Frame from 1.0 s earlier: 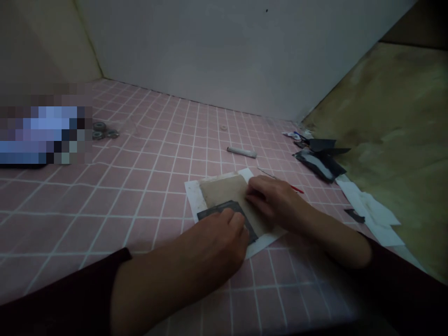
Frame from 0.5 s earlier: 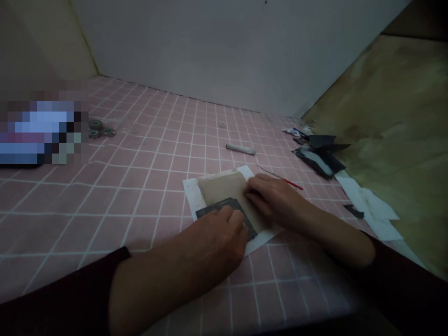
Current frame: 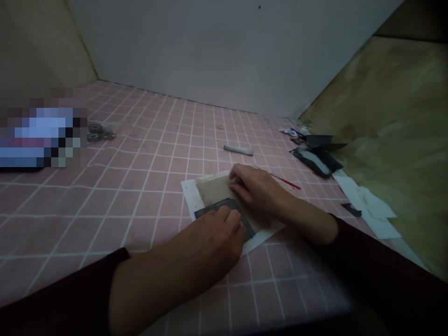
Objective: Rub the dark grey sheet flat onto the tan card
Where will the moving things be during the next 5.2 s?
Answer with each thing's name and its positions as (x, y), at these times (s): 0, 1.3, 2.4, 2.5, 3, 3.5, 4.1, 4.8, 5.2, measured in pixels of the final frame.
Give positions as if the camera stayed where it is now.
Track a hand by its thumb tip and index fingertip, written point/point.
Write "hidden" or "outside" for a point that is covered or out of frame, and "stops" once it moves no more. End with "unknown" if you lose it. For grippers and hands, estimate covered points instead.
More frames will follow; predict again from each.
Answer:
right hand: (238, 189)/(238, 189) (237, 189)/(237, 192) (241, 190)/(240, 192) (240, 189)/(238, 191) (245, 192)/(246, 196) (249, 196)/(251, 200) (242, 189)/(244, 191) (246, 194)/(244, 193) (242, 192)/(241, 195)

